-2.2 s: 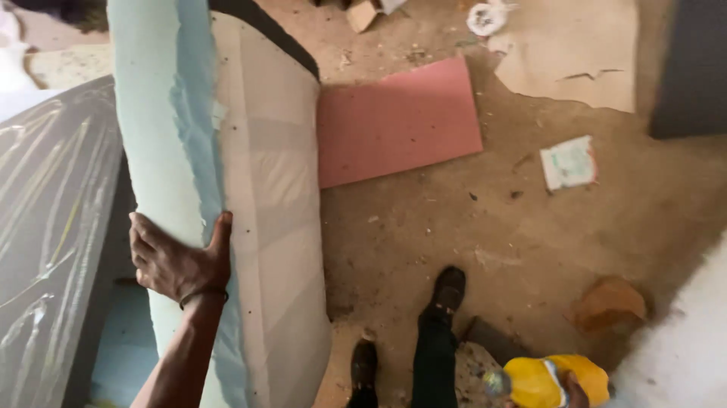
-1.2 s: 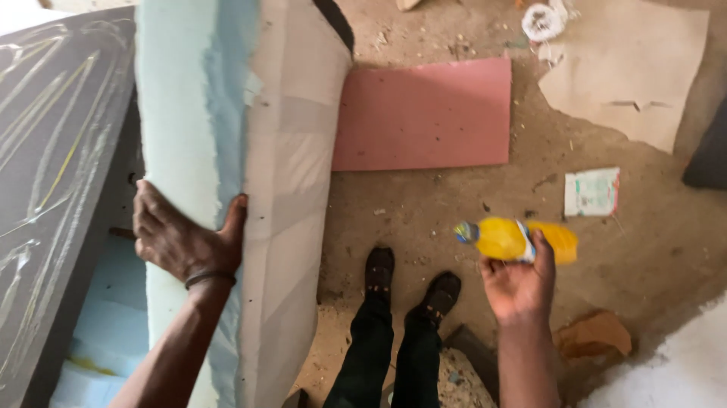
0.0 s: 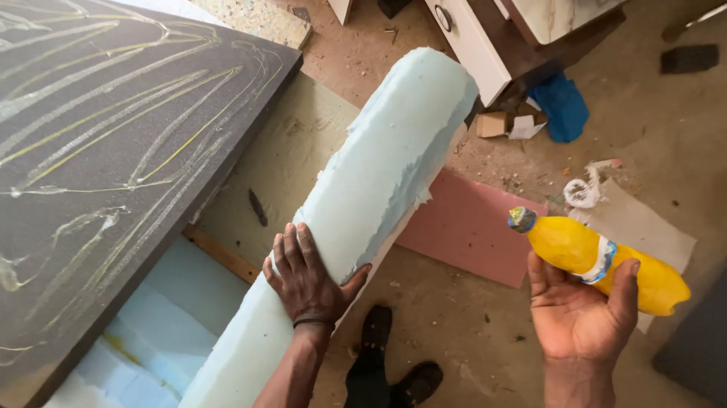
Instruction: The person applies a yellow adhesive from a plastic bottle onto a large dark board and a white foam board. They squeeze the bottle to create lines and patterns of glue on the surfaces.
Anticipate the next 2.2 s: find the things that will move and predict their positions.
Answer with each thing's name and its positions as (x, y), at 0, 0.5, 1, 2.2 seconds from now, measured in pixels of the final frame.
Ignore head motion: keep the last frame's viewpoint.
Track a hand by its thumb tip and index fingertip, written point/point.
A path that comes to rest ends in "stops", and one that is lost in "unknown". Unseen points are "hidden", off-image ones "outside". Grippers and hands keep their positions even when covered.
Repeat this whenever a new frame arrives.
plastic bottle of yellow glue: (602, 261) (587, 176) (548, 121) (526, 153)
left hand: (368, 265)/(301, 227) (365, 260)/(297, 218) (364, 247)/(297, 207) (475, 79)/(446, 32)
right hand: (635, 268)/(590, 237) (609, 165)/(581, 158) (548, 106)/(547, 112) (529, 142)/(529, 150)

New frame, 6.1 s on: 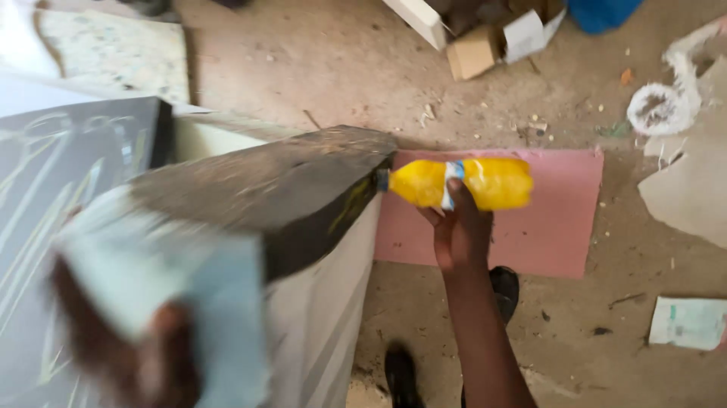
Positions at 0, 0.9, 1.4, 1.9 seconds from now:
plastic bottle of yellow glue: (459, 184) (409, 406) outside outside
right hand: (451, 179)/(467, 166) outside/(477, 349) outside outside/(446, 383)

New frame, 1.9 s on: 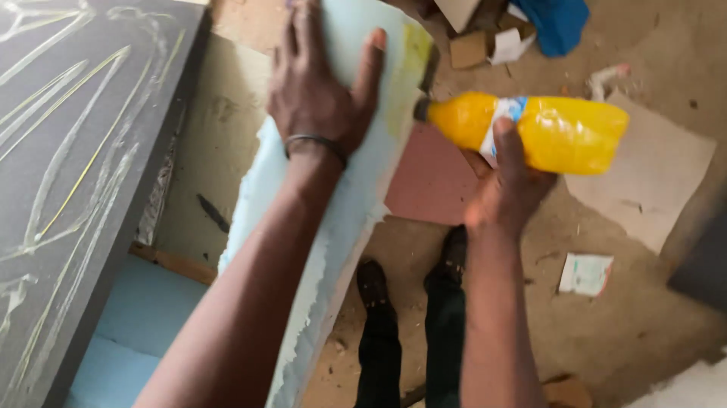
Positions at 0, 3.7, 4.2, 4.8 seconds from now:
plastic bottle of yellow glue: (525, 130) (411, 148) (411, 155) (462, 151)
right hand: (501, 126)/(541, 112) (406, 139)/(415, 147) (413, 147)/(416, 152) (465, 141)/(469, 145)

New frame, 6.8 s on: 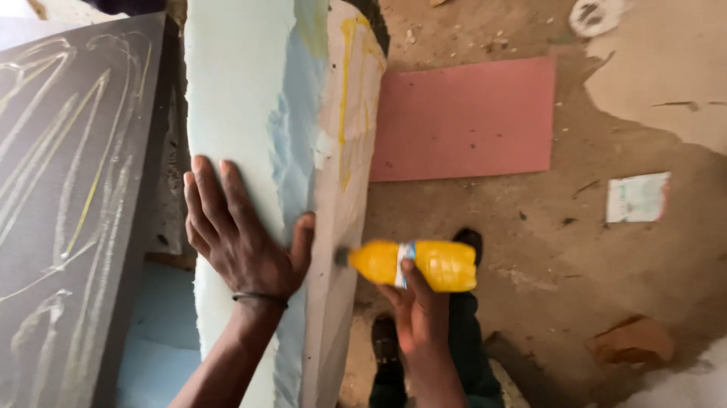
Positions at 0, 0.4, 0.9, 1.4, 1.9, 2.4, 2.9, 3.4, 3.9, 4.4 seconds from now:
plastic bottle of yellow glue: (411, 265) (404, 228) (401, 281) (431, 100) outside outside outside outside outside outside
left hand: (310, 216)/(225, 165) (287, 233)/(218, 185) (281, 301)/(220, 265) (282, 296)/(225, 255) (279, 328)/(241, 300) outside outside outside outside outside
right hand: (406, 267)/(424, 247) (384, 239)/(433, 202) (383, 284)/(419, 257) (407, 106)/(445, 72) outside outside outside outside outside outside

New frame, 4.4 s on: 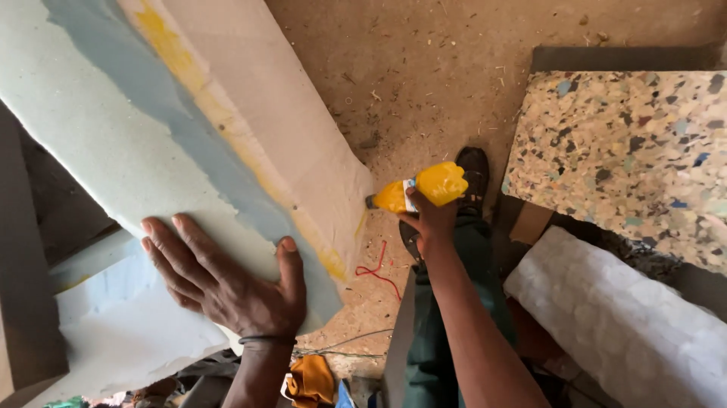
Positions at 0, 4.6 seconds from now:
plastic bottle of yellow glue: (420, 190) (410, 112)
left hand: (282, 238)/(176, 221) (296, 221)/(193, 204)
right hand: (411, 192)/(428, 183) (399, 111)/(413, 103)

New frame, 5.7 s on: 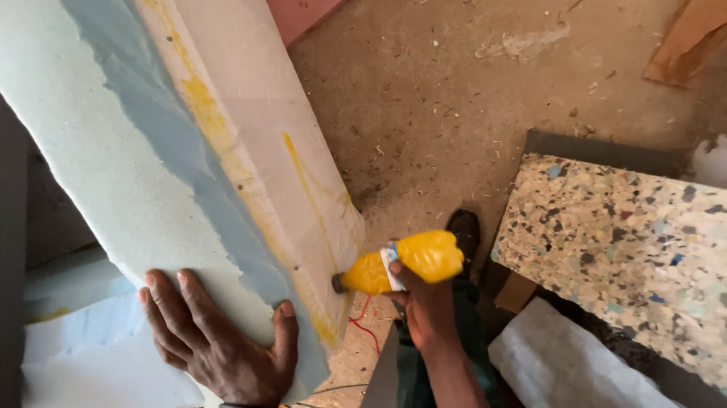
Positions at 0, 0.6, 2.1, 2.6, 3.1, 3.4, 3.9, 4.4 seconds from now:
plastic bottle of yellow glue: (402, 264) (395, 245) (358, 161) outside (360, 158) (314, 23) (361, 113) outside
left hand: (284, 300)/(181, 276) (283, 301)/(179, 276) (253, 295)/(157, 267) unknown
right hand: (394, 267)/(407, 246) (391, 251)/(408, 221) (348, 158)/(361, 151) outside (352, 154)/(373, 144) (303, 19)/(326, 21) (354, 104)/(372, 109) outside

